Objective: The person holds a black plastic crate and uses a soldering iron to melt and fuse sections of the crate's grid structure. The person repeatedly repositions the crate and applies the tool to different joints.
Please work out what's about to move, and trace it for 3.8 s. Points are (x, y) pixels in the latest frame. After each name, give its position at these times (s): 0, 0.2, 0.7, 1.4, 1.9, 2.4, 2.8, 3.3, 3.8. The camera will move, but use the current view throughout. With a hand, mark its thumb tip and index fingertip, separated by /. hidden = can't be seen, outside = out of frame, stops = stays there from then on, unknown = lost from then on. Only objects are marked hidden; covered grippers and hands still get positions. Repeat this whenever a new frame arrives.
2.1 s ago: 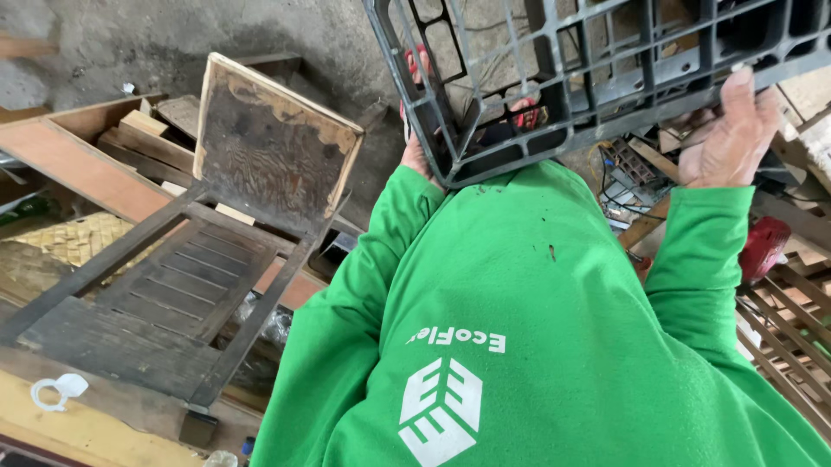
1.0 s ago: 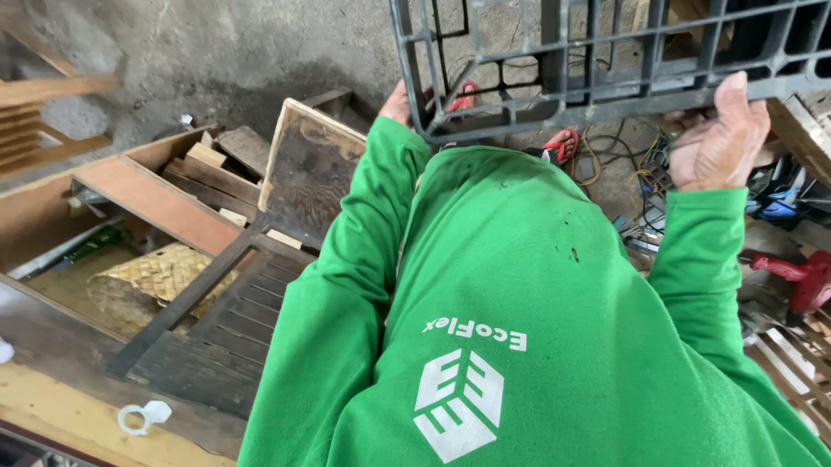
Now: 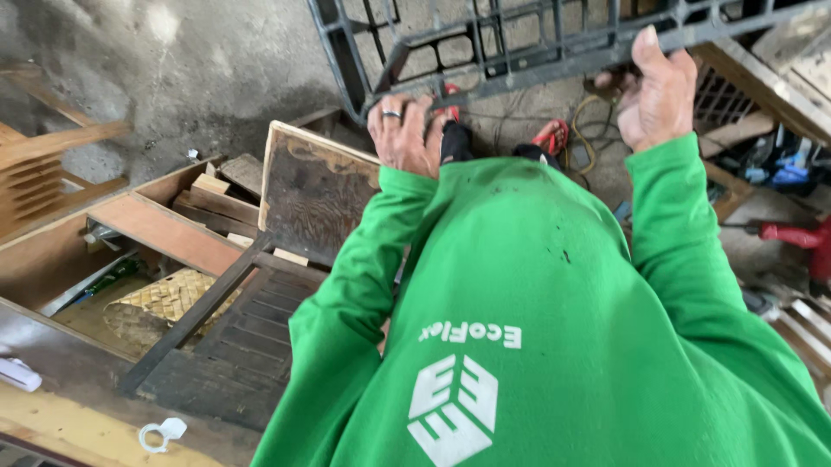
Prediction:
black plastic grid crate: (519, 36) outside outside outside outside outside outside outside outside
left hand: (443, 113)/(428, 92) (462, 109)/(432, 89) (649, 42)/outside (527, 37)/outside (519, 69)/outside (720, 34)/(739, 8) (698, 27)/(712, 17) (701, 49)/(702, 44) (700, 58)/(712, 41)
right hand: (654, 30)/(637, 39) (671, 49)/(654, 62) (763, 1)/outside outside (656, 34)/(680, 31) (671, 118)/(690, 93) (762, 33)/outside outside outside

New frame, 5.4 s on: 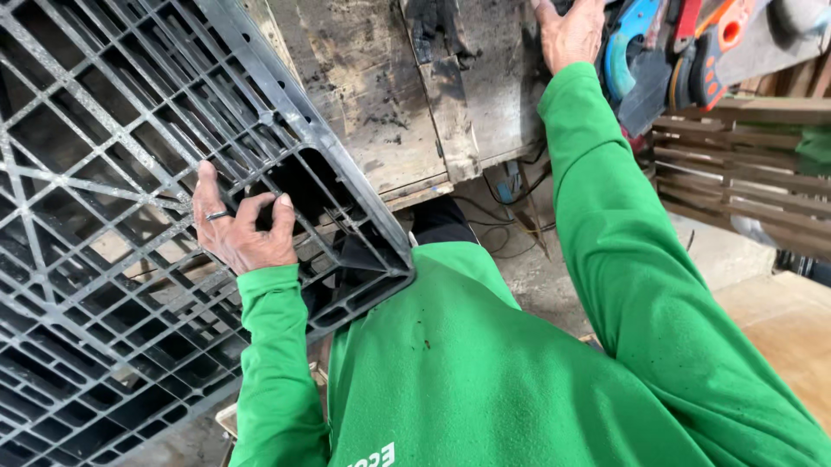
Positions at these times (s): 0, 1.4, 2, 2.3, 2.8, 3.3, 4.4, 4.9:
black plastic grid crate: (130, 233) (166, 363) (208, 357) (225, 350) (251, 336) (252, 332) (101, 321) (54, 272)
green-handled soldering iron: hidden (380, 176) (383, 148) (387, 142) (391, 133) (397, 129) (391, 143) (400, 213)
left hand: (288, 204)/(276, 203) (282, 208)/(267, 212) (292, 203)/(276, 207) (295, 202)/(278, 204) (301, 192)/(287, 197) (299, 192)/(287, 198) (300, 179)/(280, 175) (297, 178)/(275, 165)
right hand: outside (434, 187)/(416, 156) (437, 144)/(412, 122) (438, 137)/(409, 118) (436, 133)/(414, 110) (442, 131)/(422, 113) (446, 153)/(425, 124) (439, 234)/(433, 253)

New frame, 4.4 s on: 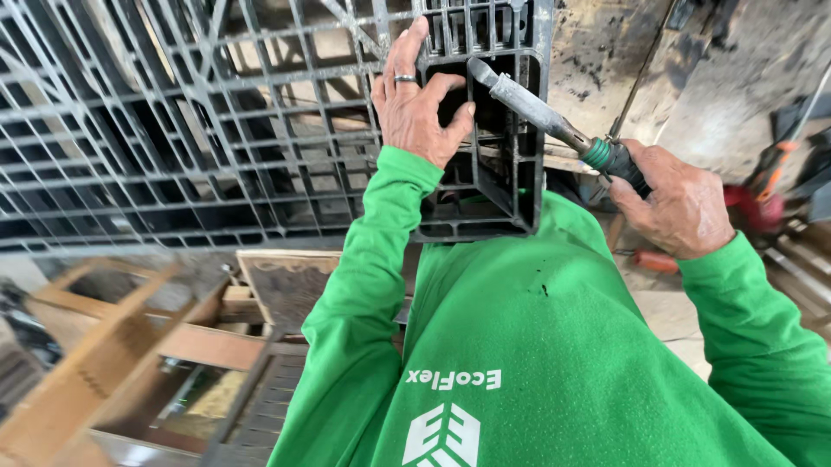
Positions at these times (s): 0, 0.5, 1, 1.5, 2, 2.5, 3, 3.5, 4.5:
black plastic grid crate: (227, 110) (232, 43) (251, 24) (249, 24) (244, 30) (243, 31) (242, 34) (241, 37) (232, 79)
green-handled soldering iron: (574, 139) (526, 202) (514, 196) (519, 189) (517, 191) (517, 189) (516, 189) (514, 190) (541, 177)
left hand: (469, 108)/(457, 92) (469, 106)/(462, 80) (479, 94)/(468, 86) (482, 91)/(470, 82) (480, 94)/(471, 82) stops
right hand: (616, 187)/(622, 147) (551, 248)/(526, 256) (541, 233)/(503, 235) (550, 227)/(505, 237) (549, 228)/(503, 242) (547, 229)/(502, 239) (548, 228)/(501, 240) (543, 229)/(500, 239) (556, 230)/(569, 206)

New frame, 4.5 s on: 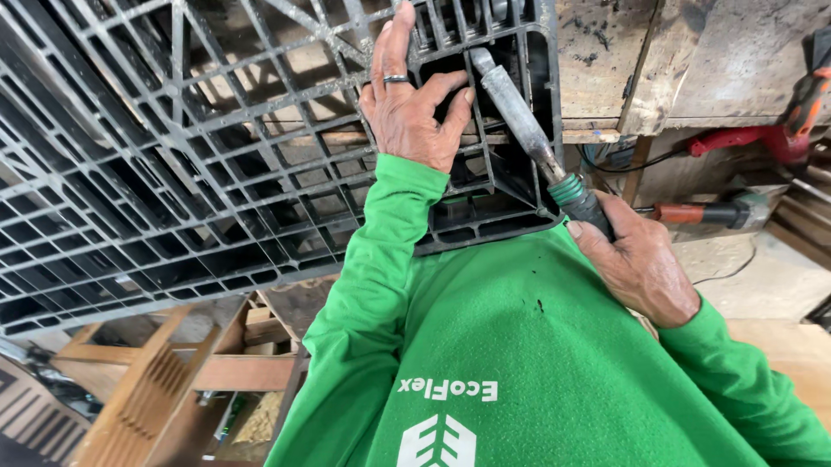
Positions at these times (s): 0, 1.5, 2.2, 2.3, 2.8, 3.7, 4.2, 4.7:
black plastic grid crate: (214, 136) (311, 208) (325, 206) (325, 207) (325, 208) (335, 208) (334, 210) (323, 205)
green-handled soldering iron: (553, 171) (587, 129) (597, 121) (598, 125) (595, 117) (623, 60) (655, 24) (607, 115)
left hand: (468, 97)/(461, 86) (479, 114)/(467, 109) (486, 117)/(472, 111) (487, 117)/(473, 113) (483, 116)/(471, 112) (484, 110)/(467, 96) (484, 110)/(465, 96) (481, 111)/(464, 102)
right hand: (575, 229)/(587, 197) (653, 157)/(600, 169) (662, 151)/(615, 164) (663, 150)/(617, 163) (663, 147)/(616, 156) (752, 73)/(672, 48) (767, 72)/(722, 5) (683, 131)/(639, 149)

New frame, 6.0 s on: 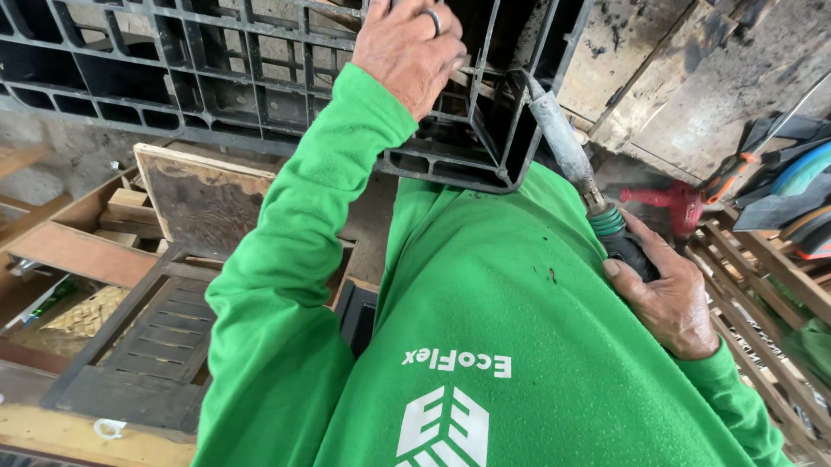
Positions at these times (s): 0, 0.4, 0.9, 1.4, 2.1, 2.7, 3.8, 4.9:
black plastic grid crate: (266, 71) (258, 69) (257, 65) (253, 66) outside outside outside outside
green-handled soldering iron: (595, 201) (595, 194) (589, 181) (585, 173) (577, 167) (584, 166) (599, 121) (597, 125)
left hand: (452, 65)/(455, 56) (426, 17)/(425, 16) (412, 33)/(412, 11) (433, 108)/(434, 90) (484, 82)/(488, 67) (522, 46)/(513, 60) (549, 59)/(543, 54) (546, 86)/(560, 72)
right hand: (605, 266)/(627, 214) (604, 258)/(621, 207) (597, 245)/(614, 197) (594, 236)/(612, 186) (559, 232)/(585, 192) (528, 197)/(550, 163) (544, 129)/(582, 118) (543, 130)/(578, 127)

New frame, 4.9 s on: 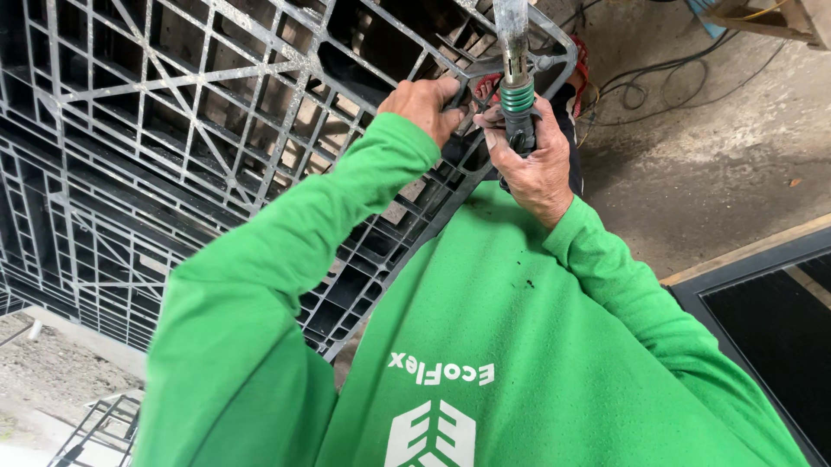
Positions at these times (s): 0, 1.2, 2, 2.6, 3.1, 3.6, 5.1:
black plastic grid crate: (182, 149) (170, 154) (168, 172) (152, 155) (149, 148) (146, 147) (146, 142)
green-handled soldering iron: (517, 78) (577, 120) (610, 240) (576, 264) (546, 243) (538, 232) (531, 229)
left hand: (462, 114)/(462, 93) (454, 96)/(465, 98) (470, 107)/(459, 85) (444, 74)/(458, 84) (431, 74)/(456, 65) (428, 75)/(453, 61) (448, 70)/(462, 61)
right hand: (492, 134)/(505, 101) (545, 183)/(556, 152) (583, 305)/(600, 281) (602, 343)/(599, 287) (576, 288)/(554, 305) (571, 267)/(534, 282) (564, 259)/(536, 292)

